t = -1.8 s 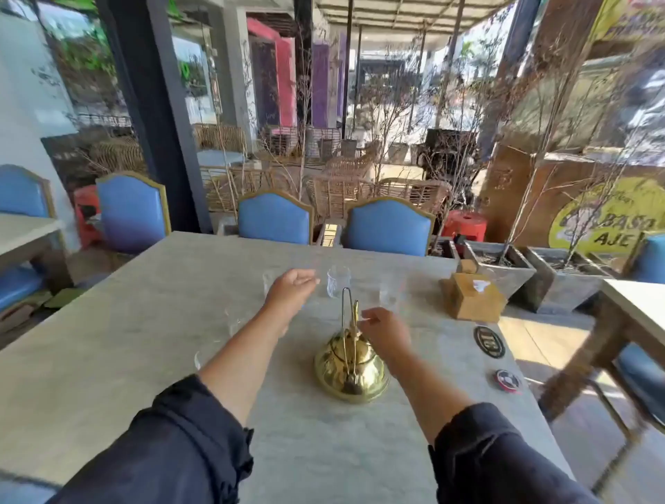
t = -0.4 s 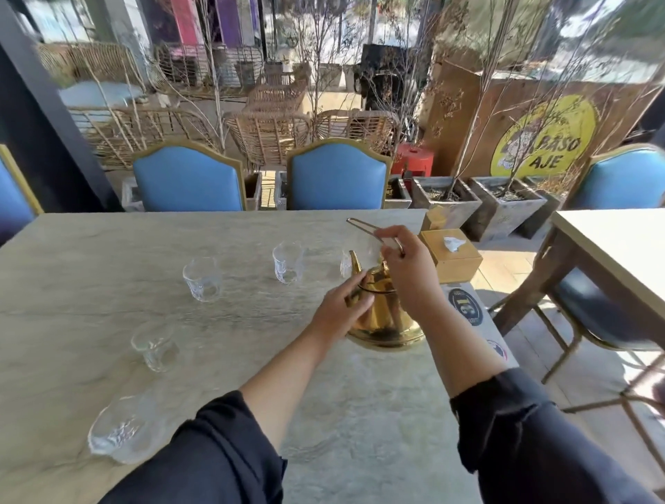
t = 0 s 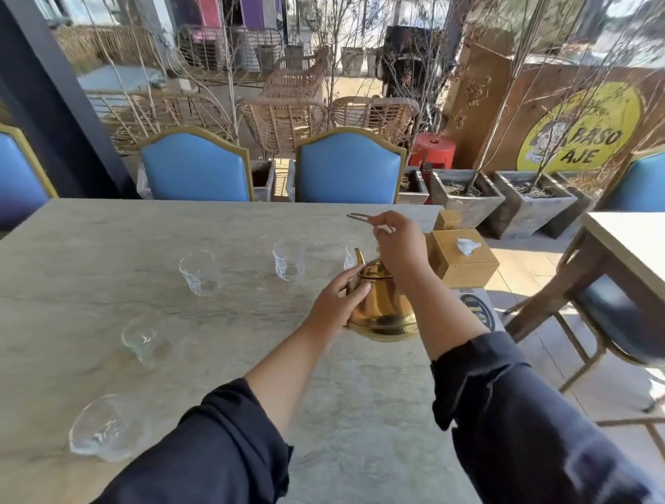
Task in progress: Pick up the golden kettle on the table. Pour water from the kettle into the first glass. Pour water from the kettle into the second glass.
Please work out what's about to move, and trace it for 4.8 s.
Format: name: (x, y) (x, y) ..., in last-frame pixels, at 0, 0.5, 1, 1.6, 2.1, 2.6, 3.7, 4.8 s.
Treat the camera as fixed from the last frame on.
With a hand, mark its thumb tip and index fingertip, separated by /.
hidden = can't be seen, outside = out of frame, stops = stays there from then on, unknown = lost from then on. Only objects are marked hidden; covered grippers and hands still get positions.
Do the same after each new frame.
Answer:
golden kettle: (382, 303) (390, 295) (395, 294) (398, 290) (399, 289) (398, 303) (303, 287) (297, 285)
left hand: (370, 281)/(365, 262) (385, 289)/(369, 264) (394, 289)/(373, 262) (397, 284)/(376, 260) (401, 284)/(380, 260) (397, 303)/(377, 268) (306, 287)/(290, 258) (307, 293)/(291, 259)
right hand: (384, 228)/(371, 218) (387, 223)/(373, 216) (383, 218)/(370, 217) (382, 215)/(369, 213) (383, 214)/(367, 213) (398, 234)/(384, 224) (295, 217)/(283, 213) (290, 215)/(278, 215)

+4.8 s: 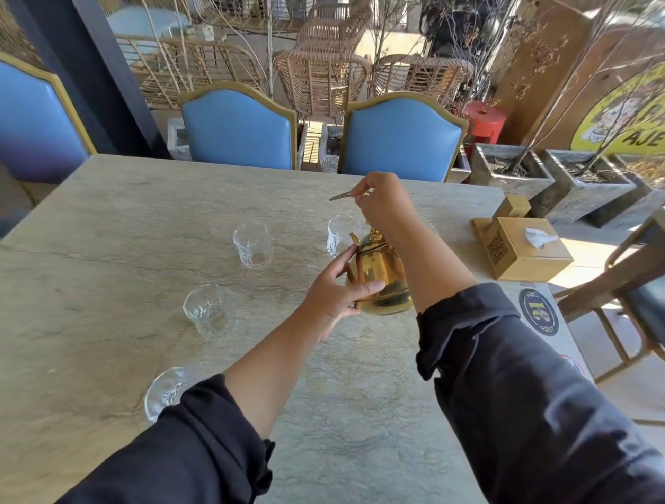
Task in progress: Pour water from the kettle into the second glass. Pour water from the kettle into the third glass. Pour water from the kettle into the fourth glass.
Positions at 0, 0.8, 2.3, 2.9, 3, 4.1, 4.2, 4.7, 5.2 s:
golden kettle: (381, 275) (380, 276) (286, 281) (283, 280) (282, 280) (283, 277) (283, 278) (292, 293) (270, 345)
left hand: (388, 285)/(362, 242) (385, 286)/(360, 244) (290, 292)/(262, 251) (288, 287)/(257, 251) (289, 288)/(258, 251) (287, 286)/(260, 249) (287, 287)/(260, 249) (299, 314)/(266, 264) (282, 375)/(236, 318)
right hand: (368, 195)/(353, 194) (364, 195)/(351, 193) (253, 203)/(241, 208) (246, 203)/(237, 207) (246, 203)/(238, 206) (248, 199)/(235, 203) (250, 200)/(237, 203) (274, 226)/(264, 224) (231, 275)/(225, 274)

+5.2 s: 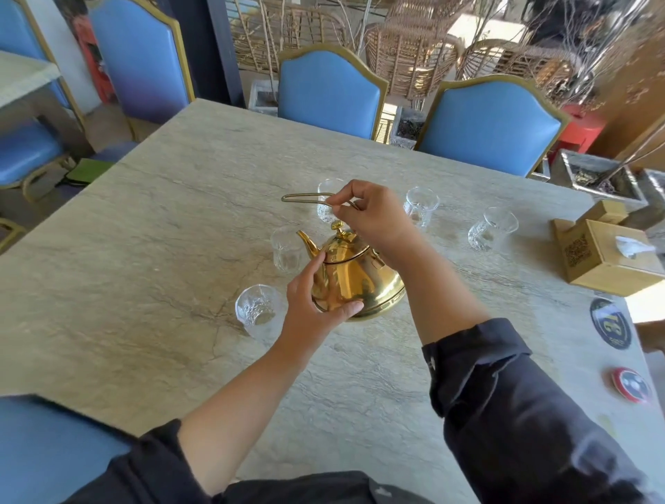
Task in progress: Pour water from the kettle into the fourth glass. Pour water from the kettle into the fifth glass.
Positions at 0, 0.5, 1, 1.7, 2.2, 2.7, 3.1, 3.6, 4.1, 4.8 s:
golden kettle: (356, 277) (350, 279) (344, 282) (345, 281) (349, 282) (354, 294) (361, 325) (342, 368) (323, 379) (321, 389)
left hand: (364, 305)/(326, 251) (359, 303)/(321, 252) (351, 303)/(316, 252) (353, 302)/(316, 251) (359, 304)/(322, 254) (362, 318)/(325, 263) (362, 355)/(318, 290) (342, 410)/(300, 335) (322, 424)/(288, 343) (321, 435)/(287, 349)
right hand: (337, 207)/(331, 206) (306, 204)/(299, 204) (299, 203)/(292, 203) (296, 201)/(290, 203) (298, 203)/(291, 205) (316, 215)/(310, 216) (344, 253)/(340, 256) (286, 286)/(279, 284) (250, 298)/(247, 296) (244, 303)/(240, 303)

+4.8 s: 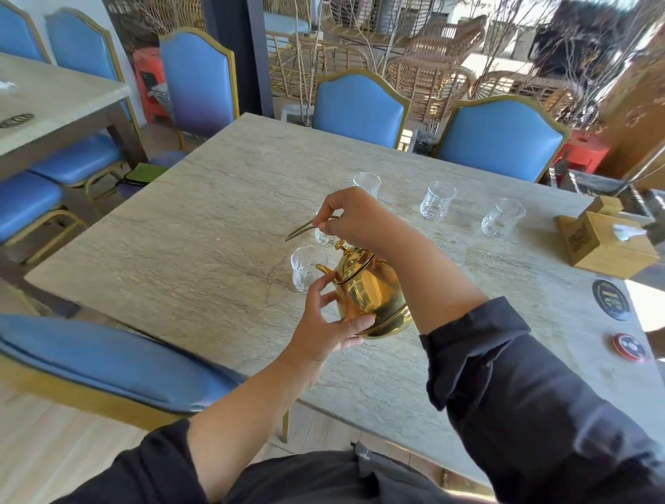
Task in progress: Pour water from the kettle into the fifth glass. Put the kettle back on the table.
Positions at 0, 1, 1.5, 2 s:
golden kettle: (373, 292) (373, 293) (375, 304) (417, 304)
left hand: (375, 321)/(345, 271) (373, 323)/(345, 271) (373, 332)/(346, 277) (410, 311)/(397, 266)
right hand: (321, 225)/(316, 227) (317, 221)/(311, 225) (341, 229)/(336, 233) (432, 263)/(436, 264)

